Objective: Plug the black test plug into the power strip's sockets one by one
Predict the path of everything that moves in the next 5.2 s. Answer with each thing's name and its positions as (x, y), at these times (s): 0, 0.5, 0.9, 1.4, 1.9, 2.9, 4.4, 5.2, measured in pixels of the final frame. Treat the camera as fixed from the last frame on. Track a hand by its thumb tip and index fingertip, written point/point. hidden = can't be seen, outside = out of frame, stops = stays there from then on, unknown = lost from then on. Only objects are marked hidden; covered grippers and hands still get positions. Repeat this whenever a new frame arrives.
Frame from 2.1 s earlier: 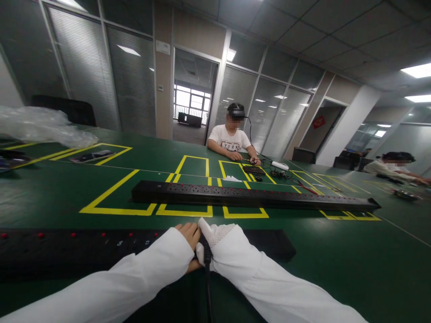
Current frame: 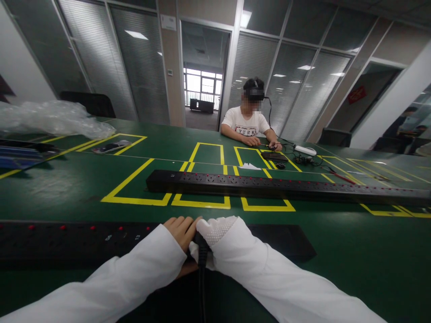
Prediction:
black test plug with cable: (201, 243) (201, 244) (200, 244) (202, 242) (203, 239) (210, 237) (312, 170) (236, 218)
left hand: (191, 247)/(200, 217) (192, 243)/(199, 219) (189, 244)/(199, 220) (188, 247)/(199, 220) (189, 252)/(199, 223) (198, 255)/(199, 224) (201, 254)/(204, 216) (205, 258)/(211, 217)
right hand: (199, 245)/(200, 228) (200, 245)/(201, 227) (197, 242)/(200, 226) (198, 242)/(201, 226) (195, 240)/(197, 227) (197, 227)/(203, 222) (303, 155)/(301, 173) (223, 207)/(235, 216)

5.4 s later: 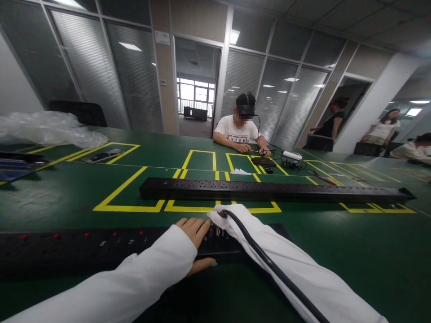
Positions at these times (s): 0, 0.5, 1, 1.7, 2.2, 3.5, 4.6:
black test plug with cable: (222, 220) (220, 222) (218, 232) (219, 241) stops
right hand: (209, 214)/(219, 219) (206, 214)/(219, 222) (205, 229)/(219, 222) (213, 242)/(218, 222) (215, 243)/(216, 228) (214, 244)/(215, 228) (210, 246)/(210, 228)

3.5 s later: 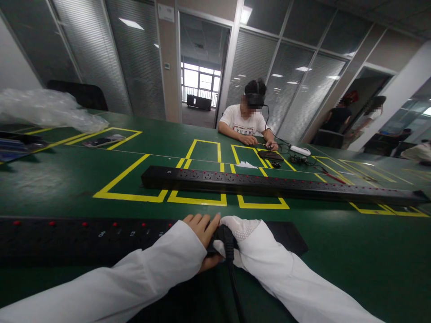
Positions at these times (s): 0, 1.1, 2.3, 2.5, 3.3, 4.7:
black test plug with cable: (226, 238) (225, 237) (226, 239) (229, 234) (228, 237) (253, 224)
right hand: (222, 241)/(223, 225) (219, 244)/(218, 224) (220, 242)/(220, 227) (222, 239)/(221, 225) (221, 240)/(221, 227) (244, 220)/(245, 212)

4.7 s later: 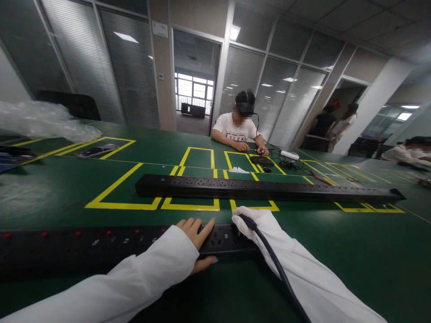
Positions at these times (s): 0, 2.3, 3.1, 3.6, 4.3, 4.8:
black test plug with cable: (242, 224) (240, 238) stops
long black power strip: (104, 249) (104, 249) (104, 249) (104, 249) (49, 268) outside
left hand: (212, 256)/(212, 219) (234, 259)/(233, 228) unknown
right hand: (234, 221)/(234, 214) (234, 236)/(237, 224) (234, 233)/(234, 229) (234, 232)/(234, 229) (233, 231)/(232, 227) (232, 229)/(233, 224)

